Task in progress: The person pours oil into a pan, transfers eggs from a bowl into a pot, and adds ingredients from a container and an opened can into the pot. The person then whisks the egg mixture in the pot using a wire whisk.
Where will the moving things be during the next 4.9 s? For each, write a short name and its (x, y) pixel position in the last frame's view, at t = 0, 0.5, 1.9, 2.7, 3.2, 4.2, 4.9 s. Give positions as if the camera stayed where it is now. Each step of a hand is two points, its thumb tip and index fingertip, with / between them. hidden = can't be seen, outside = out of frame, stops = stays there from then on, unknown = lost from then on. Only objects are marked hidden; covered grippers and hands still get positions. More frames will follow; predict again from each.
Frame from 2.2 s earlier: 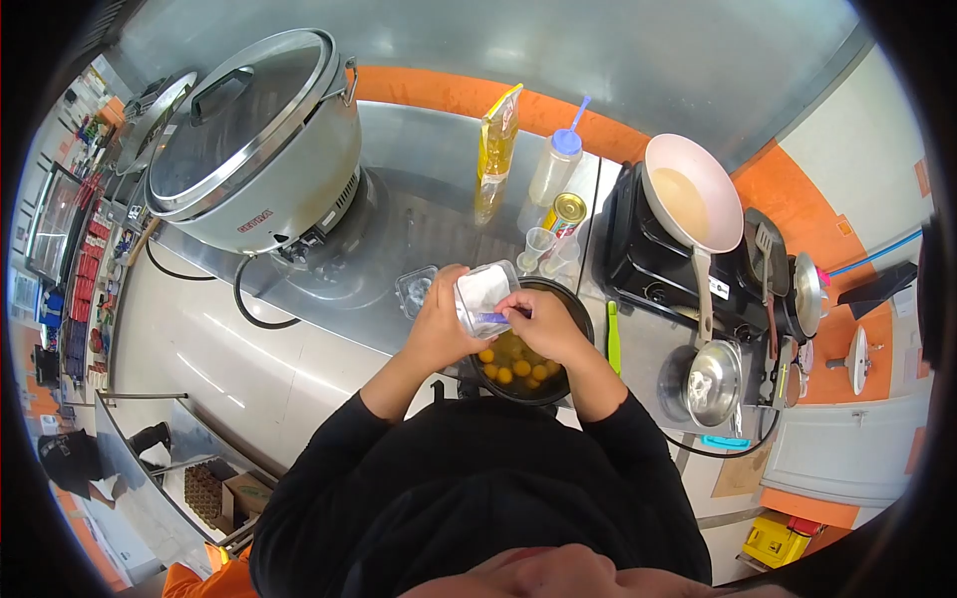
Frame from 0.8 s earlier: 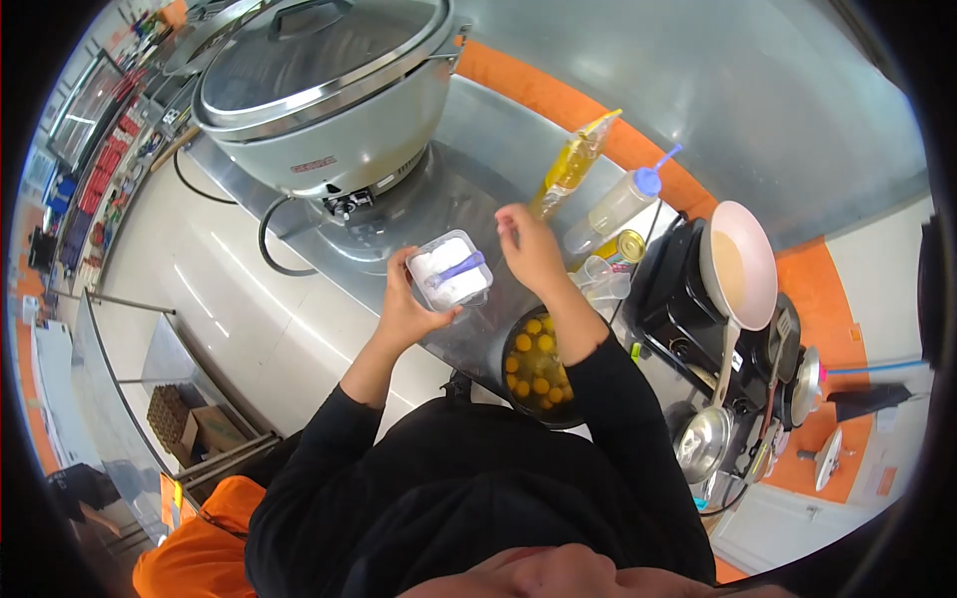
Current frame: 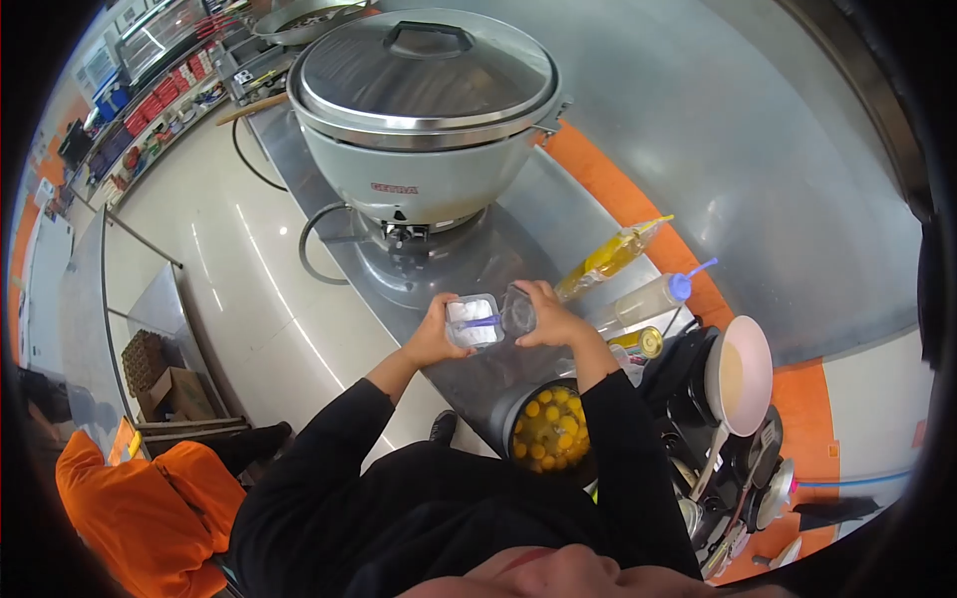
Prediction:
clear square container of white powder: (473, 321) (498, 330) (586, 310) stops
clear square container lid: (517, 311) (501, 323) (594, 304) stops
red and yellow baking powder can: (636, 345) (636, 345) (613, 373) (562, 495) (588, 508) (608, 528) (586, 540)
round gold can lid: (652, 342) (652, 342) (641, 362) (593, 501) (616, 512) (637, 531) hidden
left hand: (472, 352)/(455, 296) (510, 364)/(486, 308) (623, 415)/(633, 348) (559, 533)/(587, 485) (575, 537)/(608, 493) (599, 561)/(631, 517) (579, 549)/(603, 534)
right hand: (522, 341)/(525, 279) (491, 348)/(525, 300) (647, 375)/(667, 369) (602, 520)/(606, 516) (616, 541)/(626, 534) (632, 557)/(649, 550) outside/(641, 584)

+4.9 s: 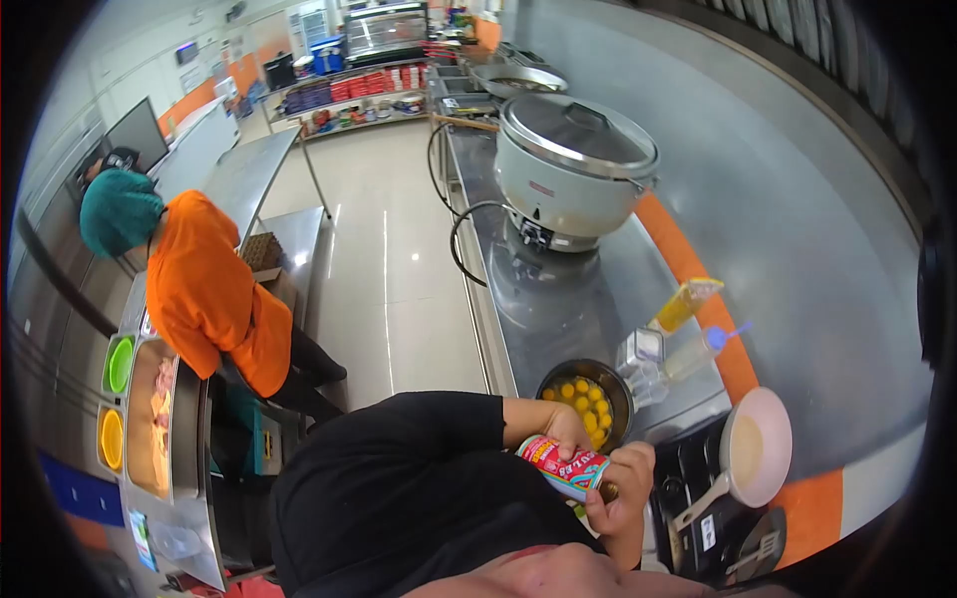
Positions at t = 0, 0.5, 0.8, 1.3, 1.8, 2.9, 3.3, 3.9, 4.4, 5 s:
red and yellow baking powder can: (565, 468) (558, 473) (560, 473) (566, 472) (464, 519) hidden hidden hidden hidden hidden
left hand: (558, 457)/(580, 489) (550, 463)/(581, 493) (554, 466)/(581, 500) (556, 465)/(583, 497) (471, 540)/(507, 496) unknown
right hand: (584, 491)/(605, 475) (577, 494)/(587, 484) (578, 504)/(588, 493) (579, 503)/(592, 494) (506, 519)/(508, 515) unknown

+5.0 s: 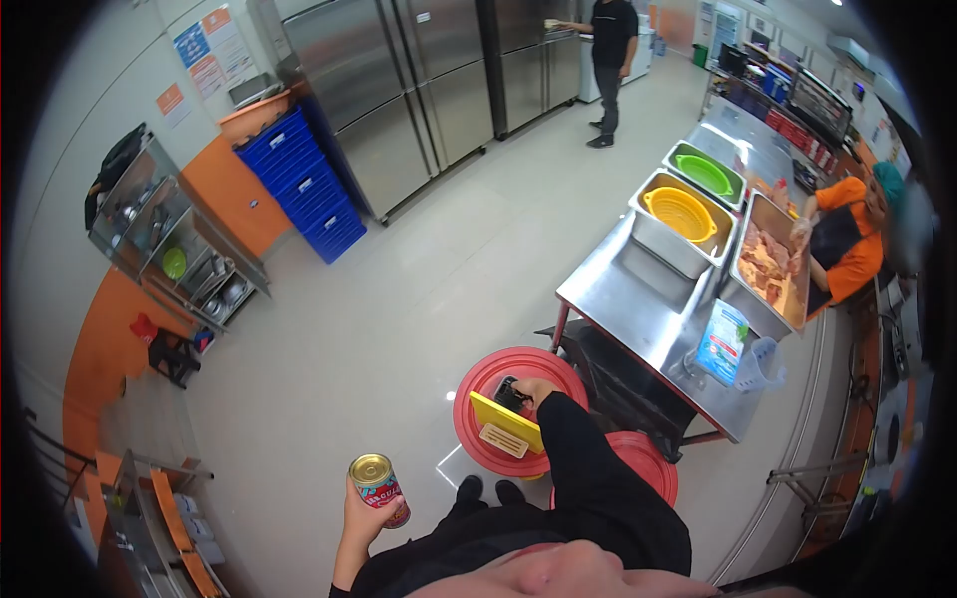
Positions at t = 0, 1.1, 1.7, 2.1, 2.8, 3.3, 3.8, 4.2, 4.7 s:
red and yellow baking powder can: (380, 490) (362, 448) (411, 418) (409, 423) (398, 429) (390, 420) (390, 426) (376, 436) (354, 437)
round gold can lid: (369, 469) (353, 427) (405, 408) (400, 416) (387, 421) (377, 409) (377, 417) (366, 431) (343, 427)
black and white handled scissors: (513, 389) (520, 390) (487, 459) (482, 465) (464, 469) (460, 460) (477, 457) (517, 387) (497, 385)
left hand: (403, 499)/(369, 469) (381, 459)/(353, 426) (425, 444)/(410, 395) (420, 451)/(409, 400) (410, 461)/(401, 404) (409, 451)/(391, 395) (411, 453)/(387, 404) (397, 457)/(372, 415) (370, 453)/(348, 415)
right hand: (512, 385)/(515, 393) (529, 391)/(518, 397) (513, 493)/(505, 470) (514, 501)/(503, 476) (501, 501)/(494, 475) (493, 489)/(494, 462) (507, 488)/(494, 464) (507, 385)/(517, 395) (489, 356)/(500, 357)

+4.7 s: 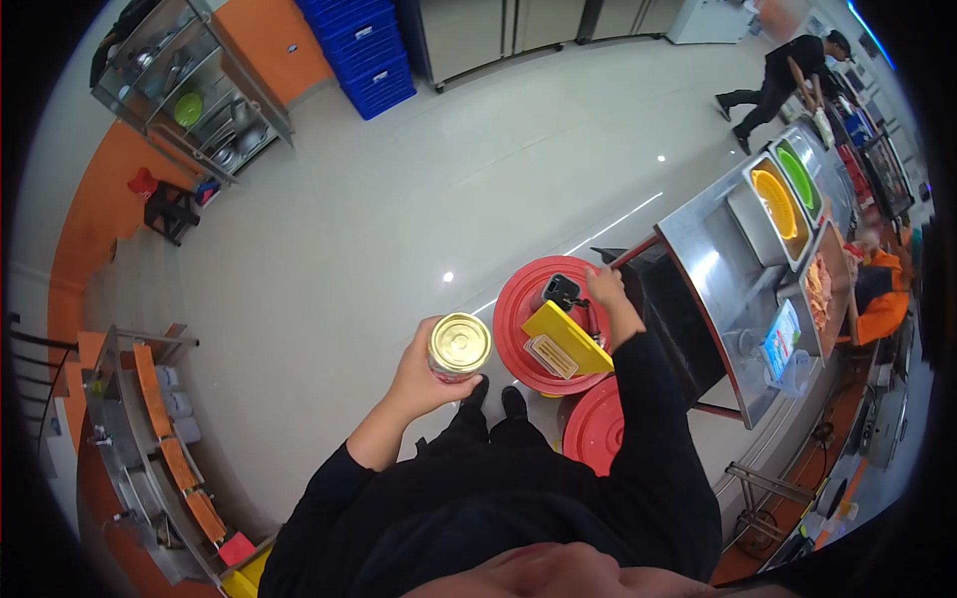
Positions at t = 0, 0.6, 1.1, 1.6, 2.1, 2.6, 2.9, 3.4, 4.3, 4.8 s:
red and yellow baking powder can: (458, 351) (646, 538) outside (767, 588) (816, 552) (846, 499) (855, 494) (854, 510) (853, 504) (855, 497)
round gold can lid: (459, 342) (685, 557) outside (772, 595) (818, 561) (792, 540) (793, 545) (793, 545) hidden hidden
lime green plastic spatula: hidden (802, 531) (802, 531) (802, 531) (802, 531) (802, 531) (802, 531) (807, 532) (849, 511) (851, 511)
left hand: (478, 375)/(451, 321) (629, 561)/(676, 526) outside (756, 590)/(757, 589) (811, 551)/(803, 558) (841, 508)/(847, 498) (850, 499)/(857, 495) (849, 513)/(858, 513) (851, 500)/(857, 506) (852, 495)/(858, 498)
right hand: (583, 269)/(589, 272) (662, 575)/(673, 569) outside outside (809, 570)/(813, 569) (787, 543)/(787, 540) (782, 547)/(779, 547) (806, 531)/(803, 538) (847, 516)/(851, 511) (847, 520)/(852, 511)

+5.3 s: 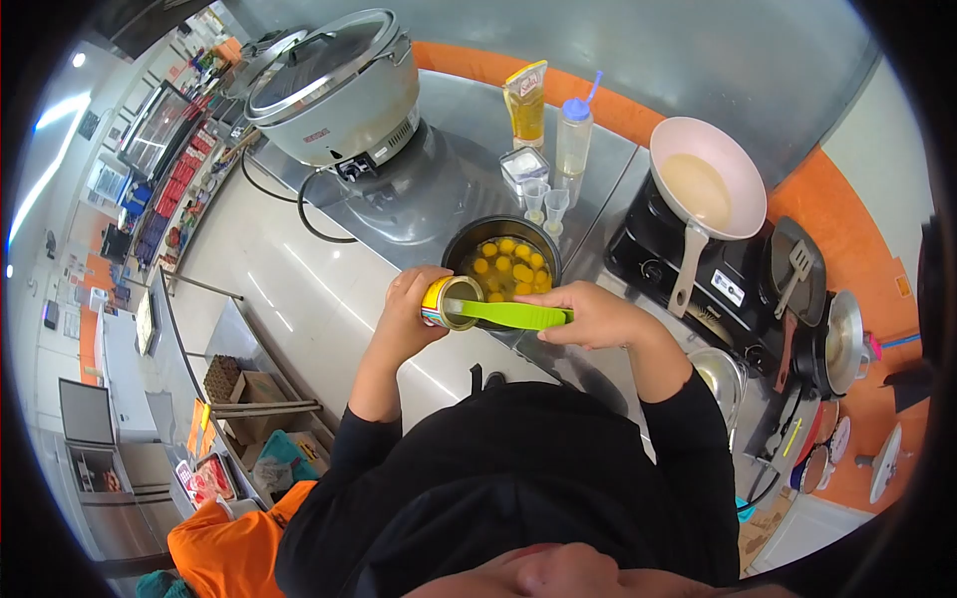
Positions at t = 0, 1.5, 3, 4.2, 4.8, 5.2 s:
red and yellow baking powder can: (450, 302) (466, 289) (414, 298) (474, 300) (458, 290) (423, 292)
lime green plastic spatula: (510, 314) (514, 300) (523, 264) (497, 314) (516, 307) (529, 277)
left hand: (449, 320)/(449, 276) (461, 308)/(466, 263) (416, 315)/(407, 277) (473, 309)/(478, 271) (460, 307)/(458, 265) (421, 310)/(415, 274)
right hand: (546, 338)/(517, 302) (540, 323)/(517, 292) (573, 297)/(541, 271) (513, 324)/(493, 304) (546, 333)/(523, 299) (565, 299)/(545, 270)

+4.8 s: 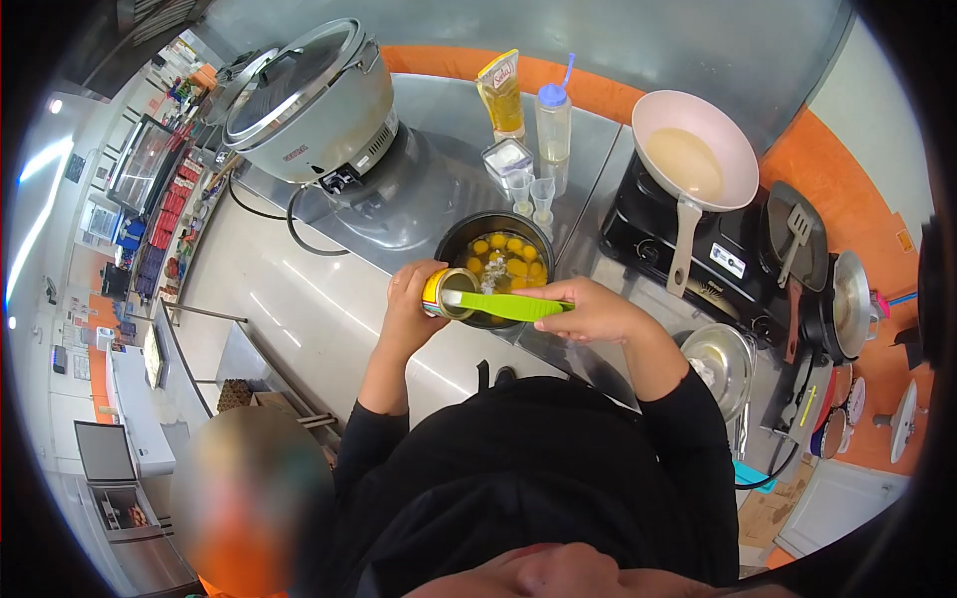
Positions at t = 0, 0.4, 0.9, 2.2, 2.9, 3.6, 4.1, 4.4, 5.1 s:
red and yellow baking powder can: (449, 293) (415, 298) (405, 304) (471, 307) (409, 310) (412, 306) (492, 319) (465, 312) (428, 301)
lime green plastic spatula: (507, 305) (520, 271) (529, 274) (524, 326) (517, 270) (527, 269) (512, 335) (516, 322) (520, 280)
left hand: (453, 309)/(445, 268) (416, 316)/(405, 282) (408, 320)/(394, 288) (476, 325)/(469, 280) (414, 327)/(397, 292) (417, 324)/(401, 289) (478, 330)/(491, 295) (468, 329)/(465, 288) (428, 321)/(420, 283)
right hand: (540, 329)/(514, 296) (560, 290)/(536, 262) (586, 302)/(550, 276) (551, 343)/(526, 315) (541, 295)/(521, 267) (575, 296)/(548, 269) (528, 340)/(505, 324) (547, 336)/(523, 315) (554, 304)/(536, 274)

